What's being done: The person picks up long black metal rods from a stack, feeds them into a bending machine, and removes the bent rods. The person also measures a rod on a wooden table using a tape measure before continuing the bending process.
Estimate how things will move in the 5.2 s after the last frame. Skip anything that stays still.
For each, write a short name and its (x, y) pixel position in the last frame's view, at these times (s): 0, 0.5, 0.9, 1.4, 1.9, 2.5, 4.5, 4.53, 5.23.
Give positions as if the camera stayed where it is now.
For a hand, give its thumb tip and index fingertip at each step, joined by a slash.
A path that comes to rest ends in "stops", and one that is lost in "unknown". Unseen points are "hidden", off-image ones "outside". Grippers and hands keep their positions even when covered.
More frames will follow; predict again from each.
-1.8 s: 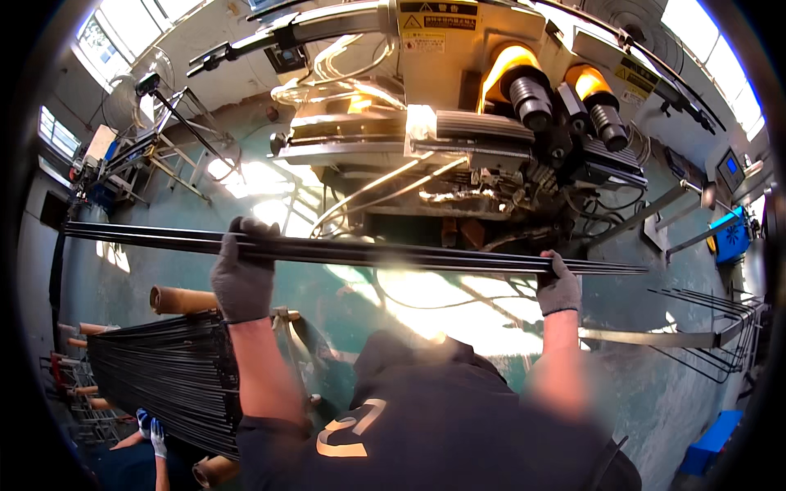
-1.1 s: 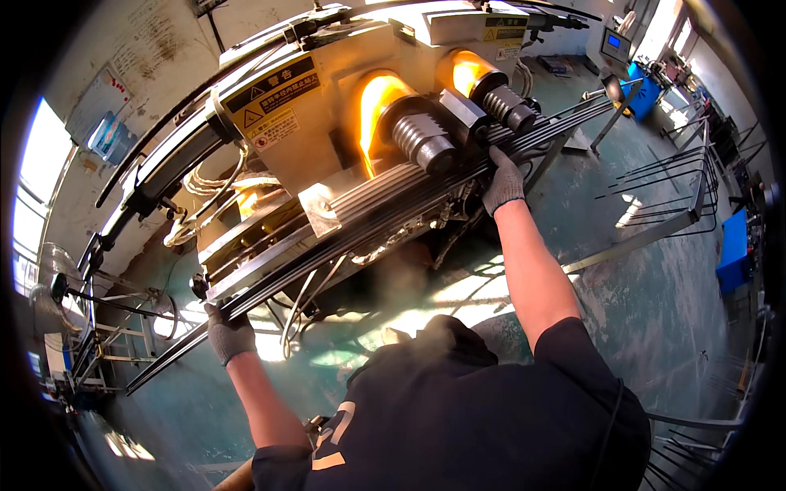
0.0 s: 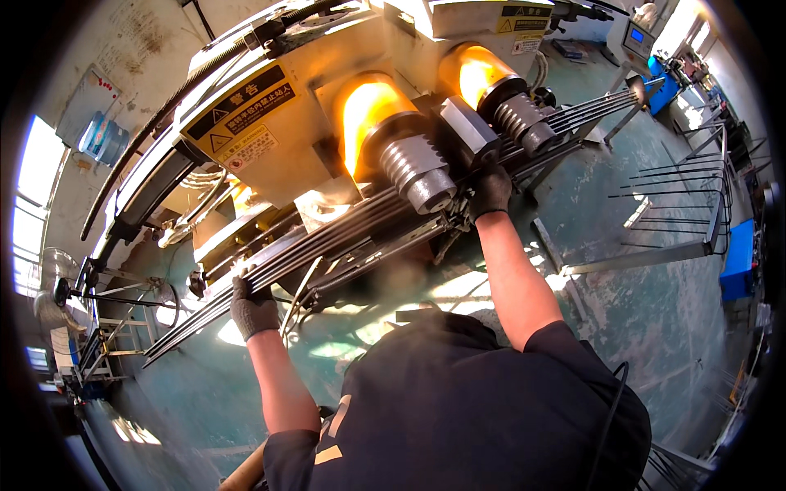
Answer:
bundle of long black metal rods: (383, 209) (368, 220) (353, 232) (256, 286) (224, 310) (252, 288) (417, 172) (417, 172) (437, 173)
left hand: (232, 278)/(242, 268) (230, 286)/(234, 276) (255, 276)/(269, 261) (174, 361)/(181, 341) (158, 367)/(163, 354) (154, 357)/(157, 342) (260, 299)/(268, 297) (254, 299)/(263, 294) (126, 254)/(140, 230)
right hand: (476, 157)/(479, 154) (511, 178)/(499, 174) (497, 193)/(491, 188) (510, 263)/(507, 274) (480, 301)/(479, 310) (479, 306)/(478, 312) (487, 224)/(484, 223) (486, 220)/(485, 217) (485, 157)/(470, 152)

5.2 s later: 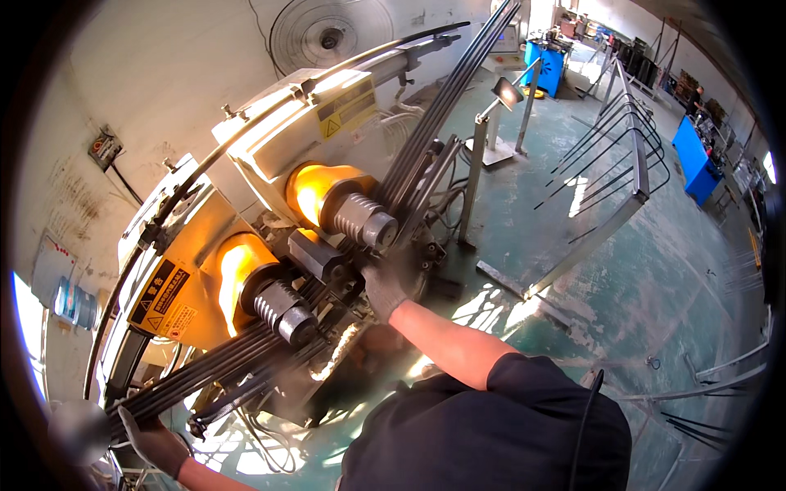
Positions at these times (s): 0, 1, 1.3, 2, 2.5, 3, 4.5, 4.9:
bundle of long black metal rods: (325, 290) (327, 298) (325, 305) (322, 294) (325, 283) (323, 298) (154, 256) (351, 452)
left hand: (121, 411)/(125, 392) (138, 204)/(125, 194) (134, 208)/(122, 199) (131, 210)/(127, 187) (115, 175)/(112, 180) (123, 217)/(110, 218) (189, 389)/(186, 385) outside
right hand: (360, 258)/(349, 257) (337, 239)/(336, 243) (335, 250)/(334, 249) (338, 243)/(337, 240) (340, 240)/(345, 232) (348, 246)/(347, 245) (381, 327)/(374, 299) (372, 457)/(354, 443)

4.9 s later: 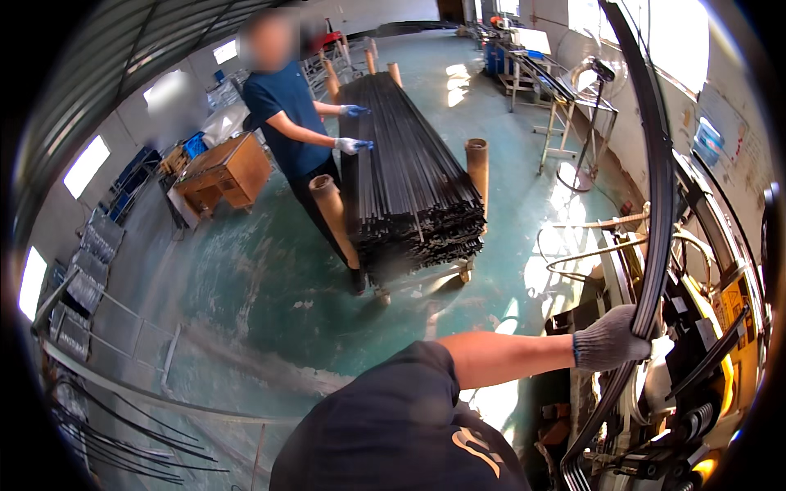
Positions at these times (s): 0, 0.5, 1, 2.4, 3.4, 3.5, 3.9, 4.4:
bundle of long black metal rods: (608, 399) (532, 435) outside hidden hidden hidden hidden hidden
bundle of long black metal rods: hidden hidden hidden hidden (389, 186) (399, 196) (420, 236) (442, 272)
left hand: (644, 351)/(648, 340) (552, 392)/(556, 380) (505, 416)/(511, 417) (432, 425)/(435, 422) (437, 230)/(445, 235) (435, 229)/(441, 233) (429, 230)/(436, 233) (462, 296)/(466, 298)
right hand: (572, 397)/(585, 391) (560, 434)/(567, 429) outside unknown

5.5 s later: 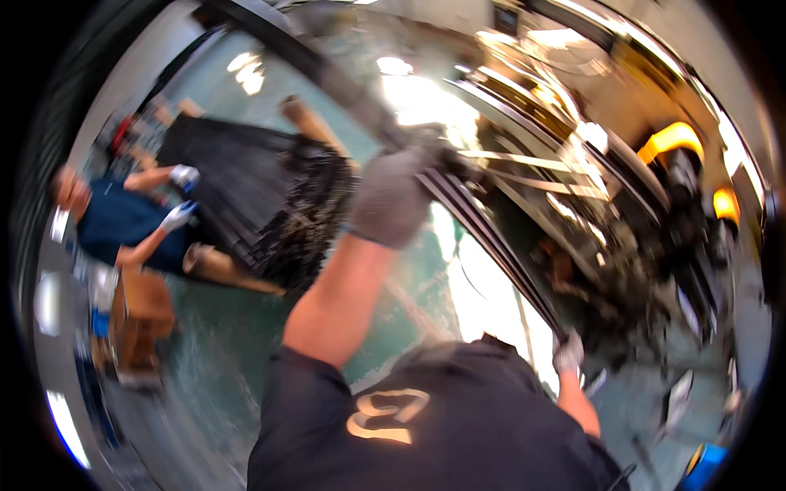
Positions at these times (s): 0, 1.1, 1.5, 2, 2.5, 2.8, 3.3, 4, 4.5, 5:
bundle of long black metal rods: (461, 203) (492, 230) (543, 211) (605, 207) (613, 204) (613, 207) (610, 210) (593, 180) (568, 145) (563, 142)
left hand: (419, 127)/(443, 132) (488, 89)/(488, 83) (468, 53)/(480, 58) (501, 63)/(510, 73) (528, 74)/(533, 82) (537, 90)/(542, 97) (546, 93)/(554, 101) (537, 89)/(550, 99) (421, 40)/(434, 41) (420, 35)/(433, 35)
right hand: (561, 338)/(564, 334) (568, 299)/(566, 298) (639, 281)/(633, 282) (693, 249)/(693, 257) (697, 250)/(690, 247) (692, 249)/(685, 250) (697, 252)/(687, 246) (657, 297)/(655, 295) (592, 327)/(585, 329) (582, 332)/(576, 332)

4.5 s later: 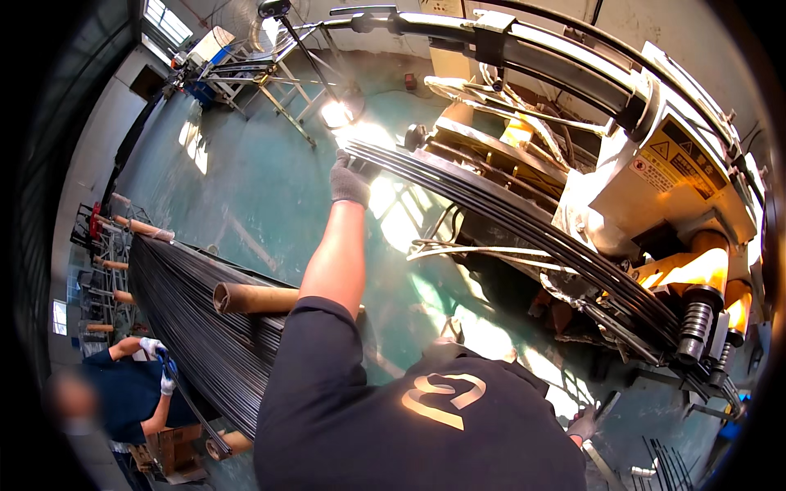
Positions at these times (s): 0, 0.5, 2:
bundle of long black metal rods: (553, 239) (546, 237) (589, 295)
left hand: (340, 149)/(358, 144) (338, 139)/(355, 133) (492, 274)/(496, 281)
right hand: (591, 407)/(583, 411) (581, 415)/(575, 418) (578, 396)/(576, 397)

